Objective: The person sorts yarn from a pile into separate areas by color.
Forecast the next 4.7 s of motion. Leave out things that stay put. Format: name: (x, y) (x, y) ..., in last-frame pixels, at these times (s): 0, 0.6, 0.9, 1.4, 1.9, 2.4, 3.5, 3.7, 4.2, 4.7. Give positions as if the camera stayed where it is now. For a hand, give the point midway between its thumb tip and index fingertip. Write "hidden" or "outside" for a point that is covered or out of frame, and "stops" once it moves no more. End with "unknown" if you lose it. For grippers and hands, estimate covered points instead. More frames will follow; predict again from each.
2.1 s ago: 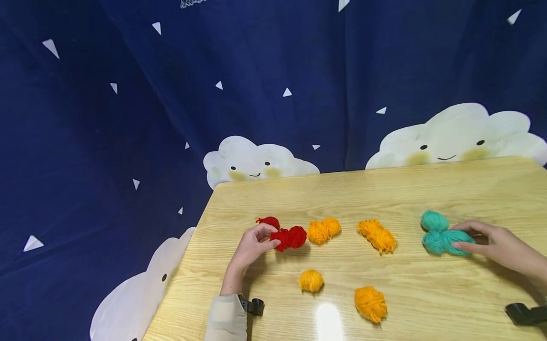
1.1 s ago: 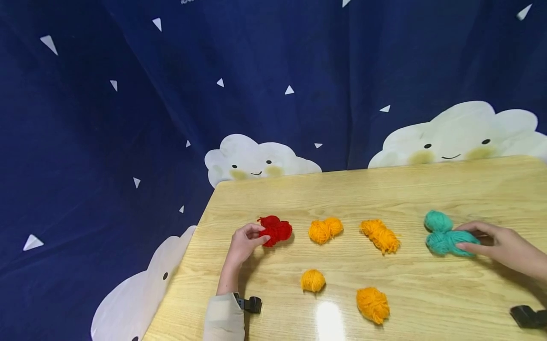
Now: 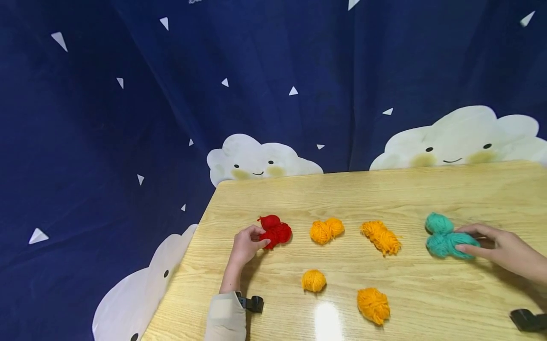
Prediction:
two-lobed orange yarn skein: (327, 230) (327, 230) (327, 230) (327, 230) (327, 230) (326, 230) (327, 232) (328, 232) (335, 219) (344, 208)
right hand: (454, 238) (441, 226) (418, 222) (375, 219) (343, 217) (332, 226) (335, 231) (336, 230) (343, 219) (352, 209)

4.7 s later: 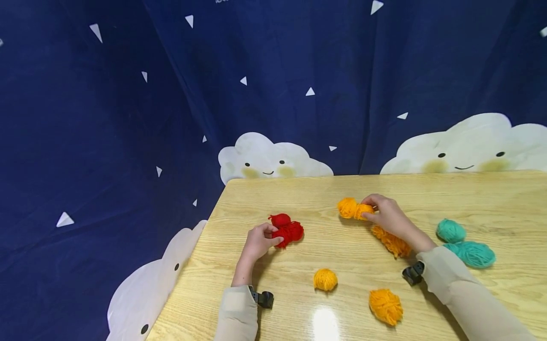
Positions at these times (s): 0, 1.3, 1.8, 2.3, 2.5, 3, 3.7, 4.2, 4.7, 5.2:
small red yarn ball: (280, 220) (280, 220) (280, 220) (280, 220) (280, 220) (280, 220) (280, 220) (283, 212) stops
shaggy orange yarn skein: (391, 242) (391, 242) (391, 242) (393, 235) (393, 233) (396, 224) (396, 218) stops
left hand: (283, 236) (284, 236) (284, 236) (284, 236) (284, 236) (284, 236) (285, 236) (289, 222) (323, 249) (329, 280)
right hand: (364, 211) (373, 214) (387, 225) (397, 238) (396, 235) (400, 225) (400, 219) stops

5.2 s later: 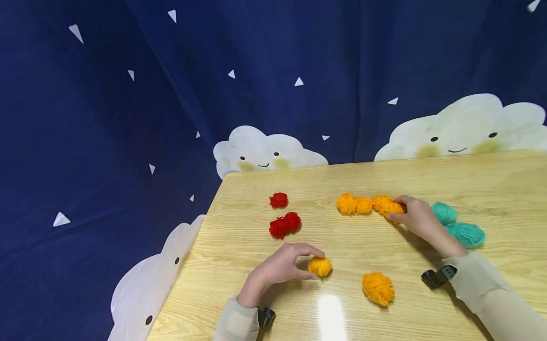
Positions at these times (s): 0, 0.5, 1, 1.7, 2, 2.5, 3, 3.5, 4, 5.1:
small yellow-orange yarn ball: (320, 266) (322, 269) (334, 261) (350, 230) (348, 223) stops
large orange yarn ball: (378, 288) (378, 288) (378, 288) (378, 288) (378, 288) (378, 288) (378, 288) (378, 288) (376, 288) (375, 251)
left hand: (323, 268) (326, 269) (337, 261) (355, 228) (353, 222) (351, 221) stops
right hand: (393, 207) (393, 207) (393, 208) (394, 208) (394, 208) (394, 207) (384, 215) (374, 269) (375, 287) (374, 246)

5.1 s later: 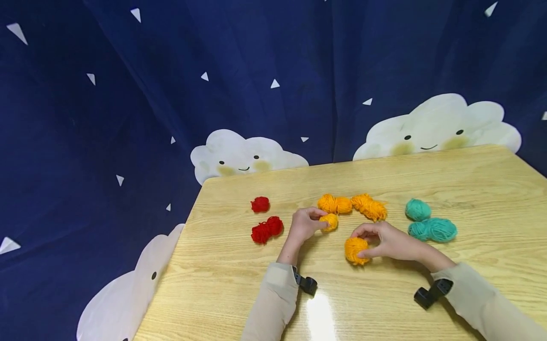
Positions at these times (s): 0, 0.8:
large orange yarn ball: (357, 250) (351, 222)
right hand: (356, 246) (351, 221)

